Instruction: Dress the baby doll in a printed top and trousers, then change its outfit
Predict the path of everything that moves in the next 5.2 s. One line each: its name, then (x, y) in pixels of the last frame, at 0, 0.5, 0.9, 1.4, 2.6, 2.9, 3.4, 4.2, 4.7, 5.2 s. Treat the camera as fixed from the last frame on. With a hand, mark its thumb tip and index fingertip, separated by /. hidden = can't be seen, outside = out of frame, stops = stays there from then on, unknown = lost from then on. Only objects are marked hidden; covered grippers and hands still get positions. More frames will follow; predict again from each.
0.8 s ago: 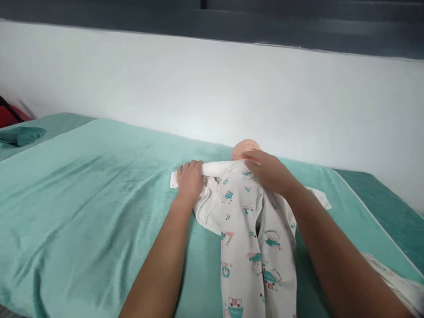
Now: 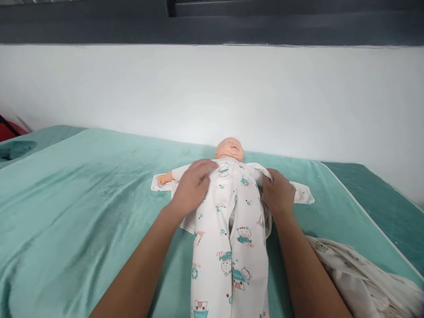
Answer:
baby doll: (230, 178) (225, 175) (215, 172) (207, 174) (216, 177) stops
white trousers with teal print: (231, 238) (231, 238) (231, 238) (231, 238) (219, 247) (219, 249) (218, 258) (219, 281) (218, 288) (220, 290)
white top with teal print: (264, 190) (265, 194) (260, 203) (257, 206) (256, 200) stops
left hand: (202, 175)/(217, 165) (258, 183)/(258, 184) (247, 172)/(251, 166) (239, 169)/(245, 159) (221, 169)/(213, 178) (216, 172)/(206, 185) (195, 173)/(184, 193) (195, 222)/(186, 206) (192, 220)/(181, 222) (195, 254)/(188, 227)
right hand: (268, 177)/(263, 172) (270, 177)/(264, 170) (278, 179)/(270, 171) (293, 180)/(297, 168) (219, 186)/(225, 176) (219, 186)/(232, 188) (235, 180)/(255, 193) (233, 223)/(244, 220) (235, 216)/(249, 232) (236, 228)/(247, 231)

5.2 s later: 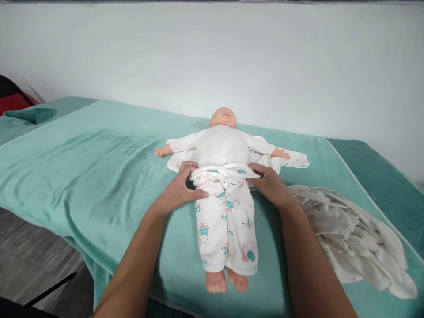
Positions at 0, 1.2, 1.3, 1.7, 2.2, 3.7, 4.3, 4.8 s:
white trousers with teal print: (227, 216) (221, 208) (221, 210) (222, 212) (221, 211) (218, 253) outside hidden
left hand: (208, 191)/(201, 175) (207, 188)/(201, 179) (210, 197)/(201, 184) (199, 194)/(192, 199) (215, 277)/(203, 199) (199, 273)/(208, 226) unknown
right hand: (242, 175)/(250, 178) (233, 194)/(240, 183) (232, 200)/(244, 189) (244, 187)/(253, 194) (230, 270)/(239, 195) (232, 272)/(237, 282) unknown

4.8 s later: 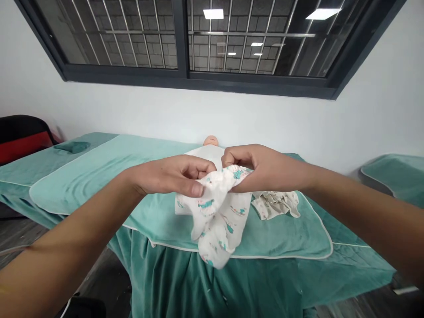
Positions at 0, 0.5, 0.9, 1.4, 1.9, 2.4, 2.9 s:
baby doll: (211, 153) (211, 153) (211, 153) (211, 153) (206, 153) (170, 146) (163, 150)
white trousers with teal print: (215, 212) (216, 210) (201, 191) (182, 190) (183, 180) stops
left hand: (215, 192)/(209, 186) (199, 179)/(187, 183) (209, 181)/(205, 171) (187, 169)/(183, 161) (208, 160)/(209, 162) (166, 146)/(167, 152) (169, 159)/(167, 154)

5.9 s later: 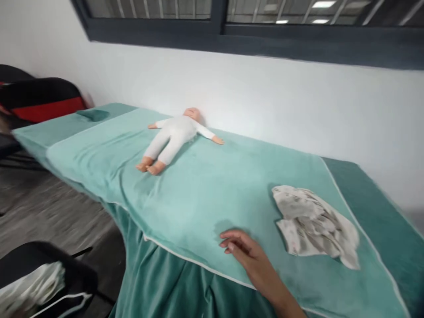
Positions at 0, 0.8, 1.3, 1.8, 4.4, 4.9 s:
cream top with pale print: (308, 223) (308, 223) (301, 215) (291, 208) (230, 198) (237, 191)
cream trousers with pale print: (339, 237) (339, 237) (339, 237) (341, 219) (346, 240) outside
right hand: (229, 239)/(222, 236) (330, 253)/(332, 239) (299, 207)/(307, 196) (294, 192)/(297, 186) (333, 232)/(344, 223) (257, 185)/(256, 188)

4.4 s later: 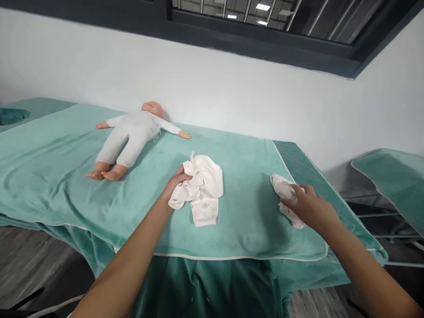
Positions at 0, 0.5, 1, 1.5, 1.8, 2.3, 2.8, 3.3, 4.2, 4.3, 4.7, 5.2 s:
cream top with pale print: (201, 187) (202, 179) (240, 174) (202, 195) (185, 184) (204, 197) (211, 187) (221, 180) (210, 189) (210, 189) (209, 177) (211, 169)
left hand: (194, 176)/(194, 163) (201, 165)/(201, 151) (204, 149)/(195, 138) (201, 149)/(202, 148) (145, 126)/(152, 105) (220, 164)/(213, 160) (205, 151)/(200, 149) (174, 138)/(184, 124) (204, 175)/(204, 171) (204, 173)/(200, 166) (196, 156)/(188, 146) (200, 147)/(194, 138)
right hand: (281, 195)/(287, 187) (218, 169)/(218, 172) (301, 111)/(274, 111) (221, 177)/(220, 163) (224, 171)/(222, 172) (220, 147)/(217, 156) (246, 143)/(234, 143) (271, 150)/(252, 146) (211, 173)/(210, 165) (209, 172)/(215, 164) (215, 162)/(222, 149) (217, 155)/(225, 144)

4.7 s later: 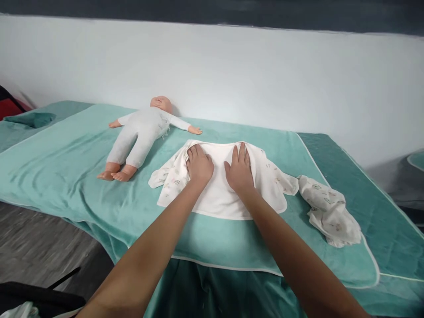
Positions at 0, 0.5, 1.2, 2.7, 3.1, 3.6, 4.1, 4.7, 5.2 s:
cream top with pale print: (221, 179) (223, 169) (223, 171) (223, 170) (222, 170) (222, 170) (222, 171) stops
left hand: (206, 155)/(198, 144) (211, 145)/(204, 135) (214, 152)/(204, 145) (218, 173)/(218, 165) (220, 193)/(215, 196) (213, 186)/(210, 194) (209, 183)/(206, 193) (209, 183)/(206, 193) (180, 174)/(179, 169)
right hand: (228, 162)/(235, 147) (230, 153)/(239, 141) (231, 155)/(234, 146) (222, 158)/(231, 150) (222, 158)/(229, 150) (220, 171)/(223, 162) (241, 193)/(245, 202) (239, 189)/(239, 195) (205, 163)/(213, 153)

